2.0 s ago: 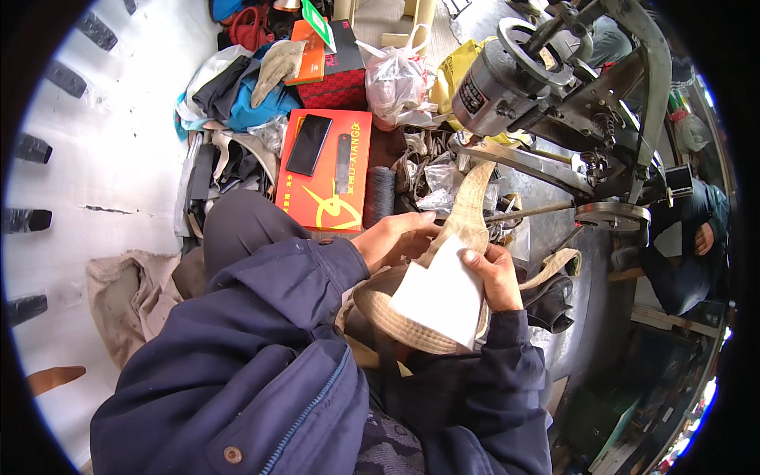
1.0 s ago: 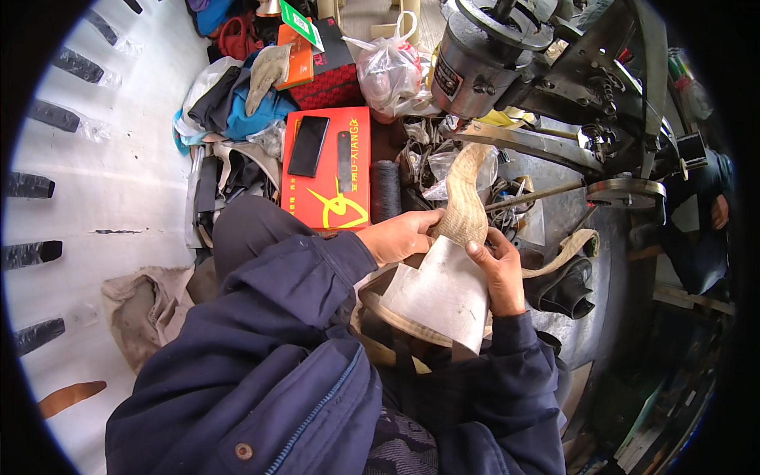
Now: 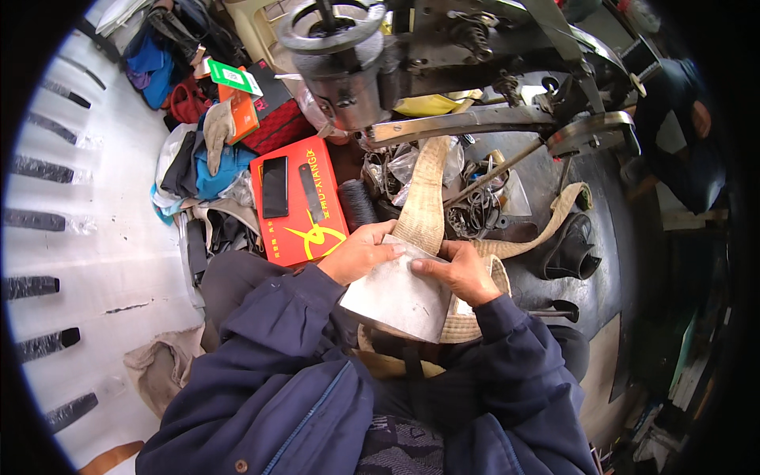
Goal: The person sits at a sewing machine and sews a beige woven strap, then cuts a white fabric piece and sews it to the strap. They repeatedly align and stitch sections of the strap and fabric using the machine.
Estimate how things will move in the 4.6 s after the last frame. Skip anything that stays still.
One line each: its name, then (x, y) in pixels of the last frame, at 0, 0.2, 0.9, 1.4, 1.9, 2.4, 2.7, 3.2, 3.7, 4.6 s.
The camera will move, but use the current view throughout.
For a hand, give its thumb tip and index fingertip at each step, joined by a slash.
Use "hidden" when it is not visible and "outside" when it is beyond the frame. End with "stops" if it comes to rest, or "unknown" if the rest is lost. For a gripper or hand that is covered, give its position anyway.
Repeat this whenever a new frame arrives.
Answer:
beige woven strap: (420, 220) (420, 220) (420, 218) (408, 216) (411, 199) stops
white fabric piece: (399, 292) (398, 292) (397, 291) (381, 287) (407, 305) (414, 271) (403, 289) (376, 288) (382, 325) (383, 325)
dark metal scissors: hidden hidden hidden hidden hidden (492, 220) (490, 210) (476, 340) (448, 368) (446, 368)
left hand: (406, 251)/(418, 230) (406, 256)/(416, 233) (402, 252)/(414, 239) (361, 217)/(369, 224) (384, 264)/(403, 239) (396, 264)/(405, 247) (402, 270)/(407, 259) (374, 256)/(383, 238) (395, 299)/(405, 273) (396, 300)/(406, 273)
right hand: (416, 264)/(418, 253) (414, 264)/(416, 255) (419, 253)/(416, 247) (416, 263)/(420, 265) (423, 262)/(410, 267) (483, 227)/(497, 217) (482, 221)/(496, 222) (475, 372)/(468, 361) (442, 403)/(438, 388) (443, 401)/(437, 393)

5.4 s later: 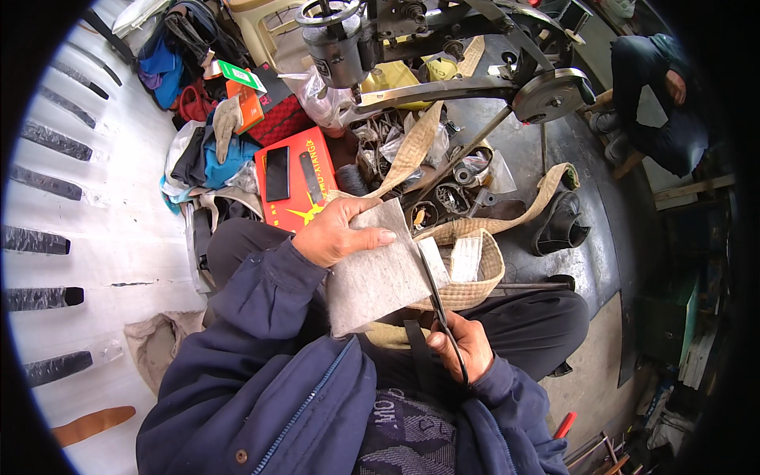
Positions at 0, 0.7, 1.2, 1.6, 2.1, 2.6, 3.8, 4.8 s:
beige woven strap: (400, 170) (400, 170) (400, 170) (400, 170) (400, 170) (400, 170) (353, 166) (411, 219)
white fabric piece: (376, 268) (377, 274) (378, 273) (371, 256) (358, 245) (414, 260) (395, 254) (398, 282)
dark metal scissors: (439, 311) (439, 308) (439, 308) (474, 263) (465, 191) hidden hidden hidden
left hand: (390, 241)/(400, 219) (395, 245)/(406, 224) (398, 243)/(406, 226) (377, 223)/(386, 208) (358, 223)/(360, 217) (395, 254)/(399, 231) (336, 150)/(347, 150) (391, 266)/(401, 253)
right hand: (427, 338)/(433, 336) (424, 332)/(430, 330) (422, 327)/(430, 326) (461, 256)/(448, 269) (455, 199)/(466, 201) (397, 237)/(386, 221) (421, 250)/(423, 249) (402, 233)/(390, 253)

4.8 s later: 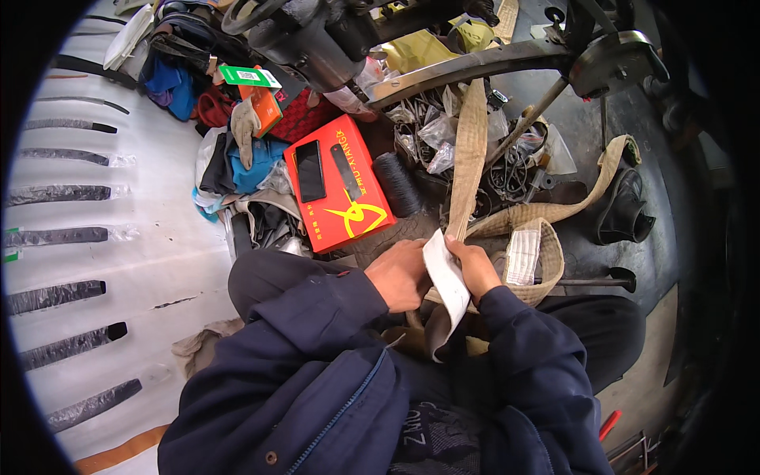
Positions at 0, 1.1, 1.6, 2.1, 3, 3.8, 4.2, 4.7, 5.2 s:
beige woven strap: (458, 220) (436, 203) (423, 228) (421, 222) (414, 206) (400, 192) (358, 170) (371, 169) (383, 168)
white fabric piece: (446, 289) (485, 297) (458, 294) (446, 309) (428, 269) (412, 271) (395, 269) (432, 256) (431, 286)
left hand: (435, 279)/(447, 263) (418, 213)/(432, 185) (405, 251)/(422, 225) (423, 213)/(437, 208) (412, 216)/(423, 202) (402, 204)/(410, 177) (344, 141)/(359, 117) (357, 131)/(367, 100) (369, 134)/(374, 100)
right hand: (449, 234)/(437, 255) (507, 207)/(491, 224) (453, 215)/(439, 231) (433, 244)/(434, 246) (442, 211)/(435, 218) (413, 213)/(422, 171) (400, 201)/(409, 146) (438, 186)/(438, 147) (442, 231)/(440, 208)

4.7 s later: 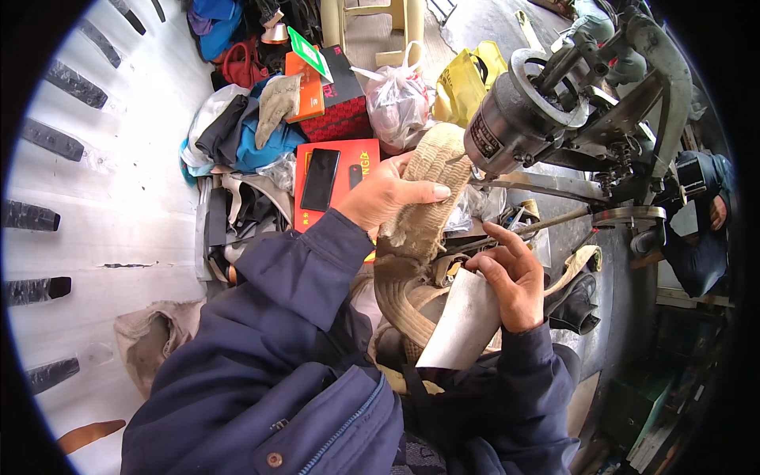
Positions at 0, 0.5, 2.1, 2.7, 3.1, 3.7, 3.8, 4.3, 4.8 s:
beige woven strap: (418, 220) (426, 221) (426, 207) (437, 207) (444, 207) (436, 205) (432, 210) (421, 213) (422, 217)
white fabric piece: (463, 321) (421, 336) (416, 322) stops
left hand: (447, 192)/(454, 162) (451, 198)/(458, 164) (431, 166)/(425, 131) (434, 172)/(441, 143) (436, 177)/(443, 154) (436, 150)/(451, 105) (439, 147)/(465, 106) (437, 201)/(433, 193) (437, 202)/(439, 190)
right hand: (480, 263)/(486, 228) (443, 290)/(446, 269) (656, 228)/(659, 229) (654, 226)/(648, 237) (600, 228)/(596, 238) (532, 224)/(518, 219) (501, 211)/(480, 204) (443, 209)/(434, 202) (439, 223)/(432, 207)

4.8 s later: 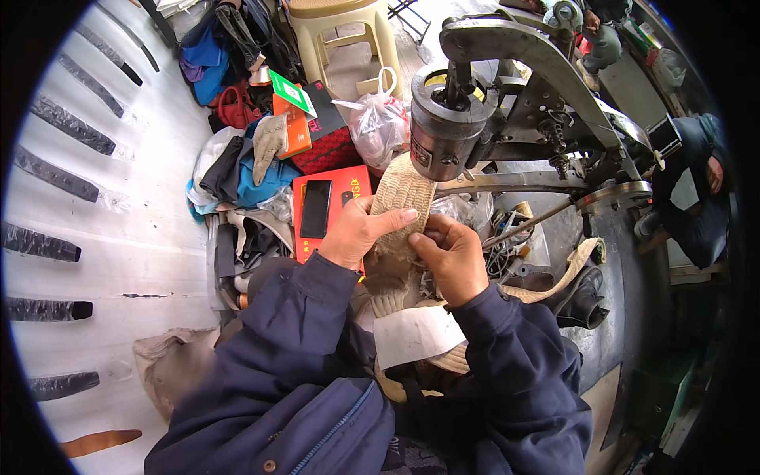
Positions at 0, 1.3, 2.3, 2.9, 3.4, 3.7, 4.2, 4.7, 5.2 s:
left hand: (409, 215)/(413, 205) (420, 221)/(420, 192) (415, 218)/(416, 197) (412, 219)/(417, 197) (414, 214)/(417, 192) (413, 213)/(416, 191) stops
right hand: (413, 234)/(408, 221) (526, 196)/(522, 192) (642, 205)/(647, 204) (598, 215)/(602, 213) (631, 207)/(636, 207) (584, 216)/(582, 215) (579, 221)/(578, 221) (601, 217)/(606, 217) (629, 205)/(632, 205)

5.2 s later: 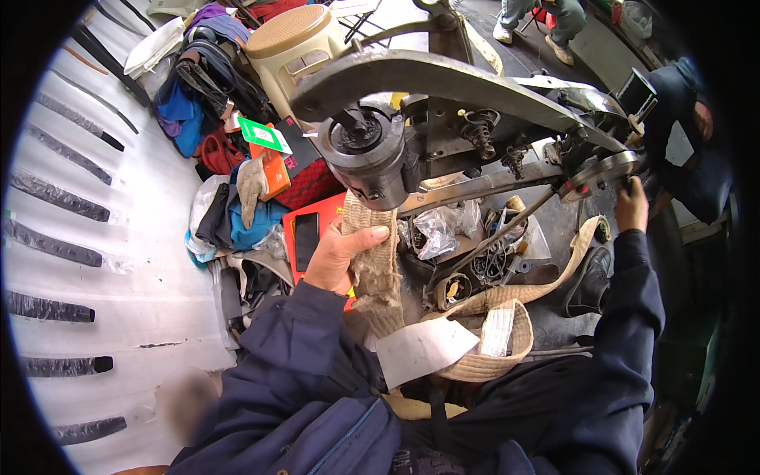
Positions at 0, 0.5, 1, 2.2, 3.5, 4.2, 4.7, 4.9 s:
right hand: (620, 178)/(623, 177) (629, 170)/(630, 169) (576, 201)/(576, 203) (566, 209)/(565, 207) (577, 197)/(574, 194) (591, 192)/(588, 190) (565, 209)/(566, 208) (616, 177)/(613, 178)

